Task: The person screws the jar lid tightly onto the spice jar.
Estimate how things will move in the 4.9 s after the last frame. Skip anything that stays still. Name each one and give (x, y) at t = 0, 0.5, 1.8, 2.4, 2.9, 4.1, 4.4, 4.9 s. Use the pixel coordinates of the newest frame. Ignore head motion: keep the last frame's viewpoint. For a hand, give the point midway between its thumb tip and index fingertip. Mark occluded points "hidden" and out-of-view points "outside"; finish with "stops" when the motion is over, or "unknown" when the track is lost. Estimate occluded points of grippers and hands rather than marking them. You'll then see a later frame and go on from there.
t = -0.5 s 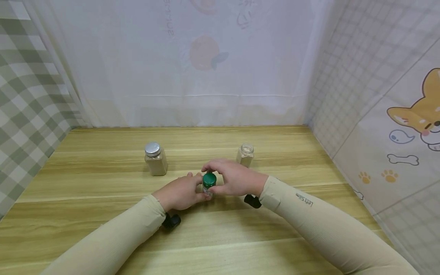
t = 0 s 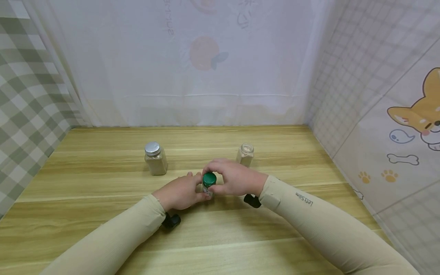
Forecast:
right hand: (210, 185) (209, 185) (210, 184) (211, 184) (211, 185) (211, 186) (222, 181) (259, 172)

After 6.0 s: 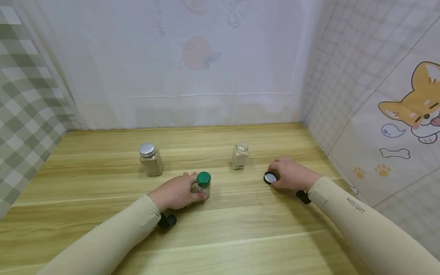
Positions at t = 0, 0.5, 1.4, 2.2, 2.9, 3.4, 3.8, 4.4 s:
left hand: (210, 192) (208, 193) (214, 141) (237, 132) (243, 150) (242, 152) (242, 156) (241, 157)

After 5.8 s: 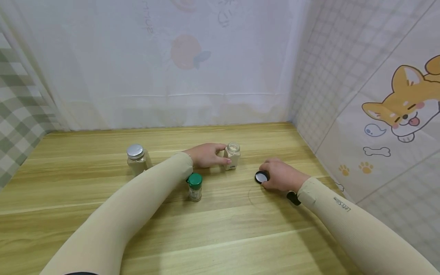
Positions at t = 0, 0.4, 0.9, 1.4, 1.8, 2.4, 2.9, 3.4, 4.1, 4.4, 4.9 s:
black jar lid with white liner: (261, 177) (262, 177) (261, 175) (257, 167) (254, 157) (247, 148) (246, 146) (246, 146) (245, 144) stops
right hand: (267, 180) (267, 181) (267, 180) (262, 171) (259, 161) (251, 153) (250, 151) (251, 150) (249, 148) (248, 146) (246, 146)

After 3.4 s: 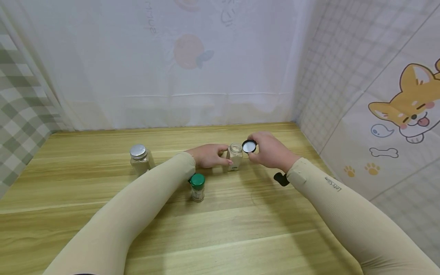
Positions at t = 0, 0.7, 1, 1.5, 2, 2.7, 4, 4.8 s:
black jar lid with white liner: (249, 146) (248, 144) (247, 143) (245, 144) (244, 144) (241, 145) (236, 146) (236, 147)
right hand: (254, 150) (252, 148) (251, 147) (249, 146) (247, 145) (242, 148) (239, 151) (239, 152)

